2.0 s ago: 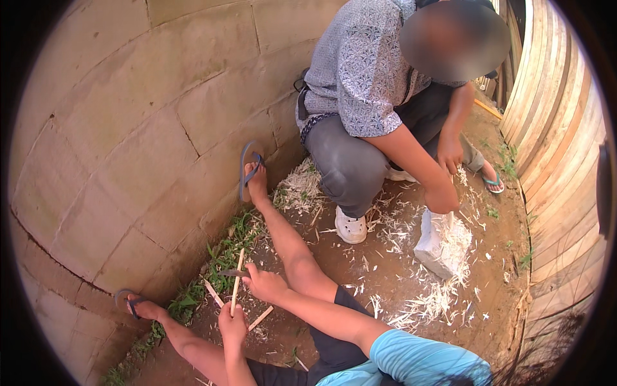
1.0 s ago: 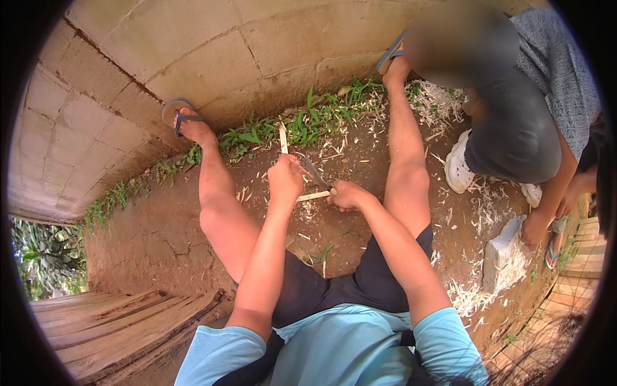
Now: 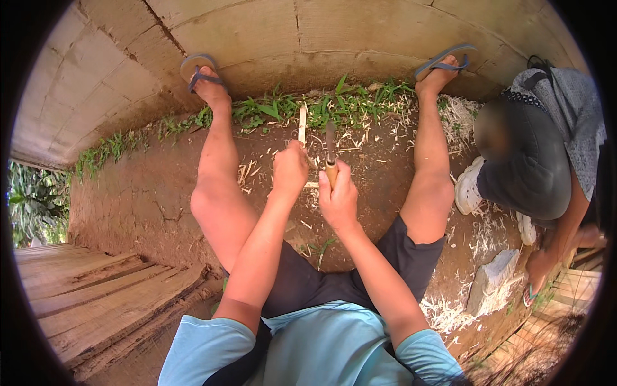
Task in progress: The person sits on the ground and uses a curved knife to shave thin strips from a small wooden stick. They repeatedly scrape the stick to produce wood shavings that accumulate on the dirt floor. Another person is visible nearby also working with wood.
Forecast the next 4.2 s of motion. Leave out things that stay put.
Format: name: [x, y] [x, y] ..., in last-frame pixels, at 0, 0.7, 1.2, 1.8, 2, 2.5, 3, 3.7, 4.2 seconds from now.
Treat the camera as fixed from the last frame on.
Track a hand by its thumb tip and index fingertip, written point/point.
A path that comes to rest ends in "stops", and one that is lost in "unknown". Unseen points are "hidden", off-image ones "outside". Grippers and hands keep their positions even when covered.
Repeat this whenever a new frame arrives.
curved knife with wooden handle: [331, 154] [315, 168] [319, 177] [323, 177] [324, 150] [325, 158] [319, 174] [338, 158] [328, 147]
left hand: [302, 151]/[301, 149] [302, 154]/[300, 153] [299, 156]/[298, 153] [298, 157]/[297, 154] [298, 158]/[298, 155] [296, 159]/[294, 156] stops
right hand: [323, 175]/[331, 163] [320, 187]/[330, 181] [321, 193]/[332, 191] [327, 196]/[336, 193] [322, 178]/[334, 175] [325, 179]/[335, 173] [324, 193]/[334, 188] [319, 178]/[331, 169] [325, 176]/[338, 169]

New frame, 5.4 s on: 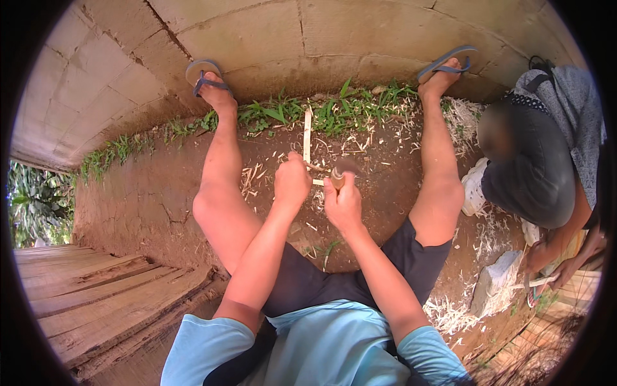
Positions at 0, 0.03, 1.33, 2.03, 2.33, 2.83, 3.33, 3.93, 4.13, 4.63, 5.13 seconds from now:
curved knife with wooden handle: [337, 174] [328, 174] [331, 185] [328, 182] [324, 173] [320, 168] [319, 168] [326, 158] [340, 145] [320, 168] [327, 181]
right hand: [326, 181]/[337, 174] [328, 188]/[337, 181] [338, 207]/[346, 200] [335, 202]/[344, 198] [327, 200]/[337, 192] [321, 192]/[331, 183] [329, 192]/[337, 185] [335, 181]/[343, 178] [341, 172]/[349, 162] [326, 189]/[333, 179] [333, 202]/[342, 191]

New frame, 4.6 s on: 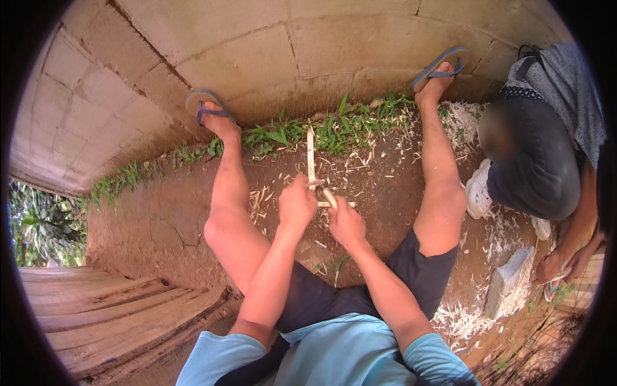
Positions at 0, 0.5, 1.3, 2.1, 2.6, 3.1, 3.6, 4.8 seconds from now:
curved knife with wooden handle: [325, 188] [333, 199] [342, 219] [336, 211] [331, 205] [327, 204] [314, 202] [311, 205]
thin wooden stick: [314, 183] [316, 188] [318, 192] [322, 195] [324, 195] [322, 197] [323, 197] [316, 197]
left hand: [305, 190]/[305, 183] [310, 190]/[311, 179] [310, 191]/[311, 184] [310, 197]/[311, 190] [310, 200]/[311, 194] [306, 202]/[308, 196] [303, 203]/[303, 197] [303, 200]/[290, 206]
right hand: [332, 208]/[338, 198] [340, 220]/[348, 209] [346, 229]/[354, 224] [339, 227]/[347, 224] [335, 225]/[343, 218] [332, 225]/[340, 223] [333, 226]/[336, 221] [324, 229]/[328, 223]

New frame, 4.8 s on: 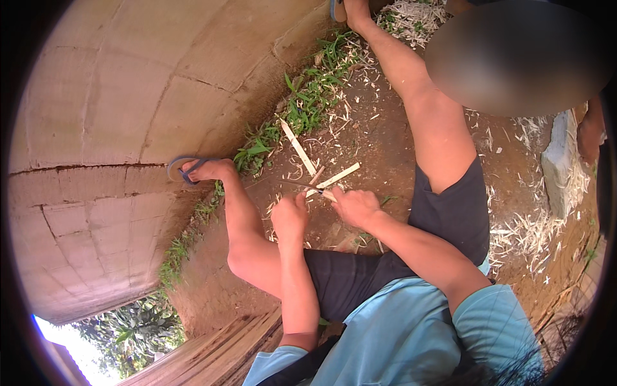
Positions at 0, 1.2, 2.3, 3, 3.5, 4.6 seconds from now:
curved knife with wooden handle: [316, 189] [336, 183] [314, 189] [324, 187] [315, 191] [311, 184]
right hand: [340, 204]/[343, 196] [353, 195]/[351, 190] [335, 205]/[340, 195] [341, 203]/[346, 193] [338, 206]/[339, 198] [326, 201]/[332, 190]

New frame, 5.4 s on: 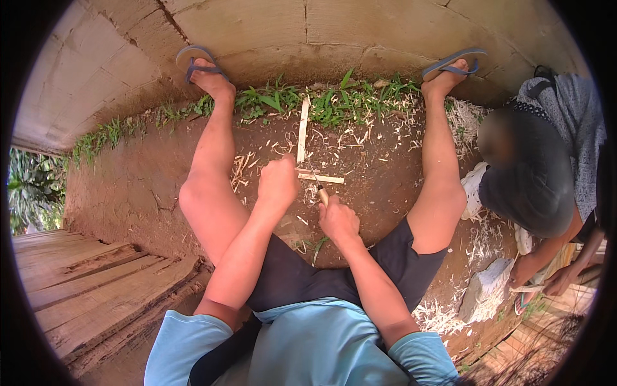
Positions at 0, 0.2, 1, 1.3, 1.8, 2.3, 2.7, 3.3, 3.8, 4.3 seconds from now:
curved knife with wooden handle: [319, 186] [318, 177] [351, 192] [317, 186] [327, 190] [321, 192] [372, 187] [320, 171] [325, 188] [322, 193]
right hand: [322, 205]/[333, 202] [323, 198]/[334, 194] [319, 197]/[329, 191] [322, 208]/[332, 204] [329, 205]/[339, 200] [326, 209]/[337, 205] [326, 187]/[334, 182] [323, 196]/[334, 192] [328, 207]/[337, 204] [324, 207]/[333, 203]

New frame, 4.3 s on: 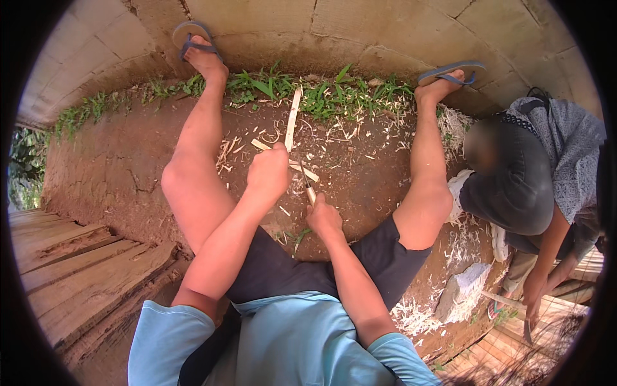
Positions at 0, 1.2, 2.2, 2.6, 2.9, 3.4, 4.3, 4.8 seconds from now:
curved knife with wooden handle: [308, 184] [360, 176] [309, 180] [308, 177] [335, 163] [316, 165] [305, 169] [307, 171]
thin wooden stick: [295, 163] [295, 163] [297, 164] [303, 174] [300, 169] [296, 161] stops
left hand: [278, 167]/[276, 157] [281, 166]/[277, 158] [289, 167]/[283, 162] [290, 163]/[284, 158] [285, 162]/[280, 157] [279, 162]/[277, 153] [280, 162]/[279, 152] [284, 159]/[279, 152]
right hand: [308, 198]/[317, 195] [311, 182]/[321, 174] [311, 201]/[322, 201] [309, 199]/[320, 196] [314, 180]/[323, 174] [318, 187]/[329, 185] [306, 194]/[318, 193] [311, 189]/[322, 188]

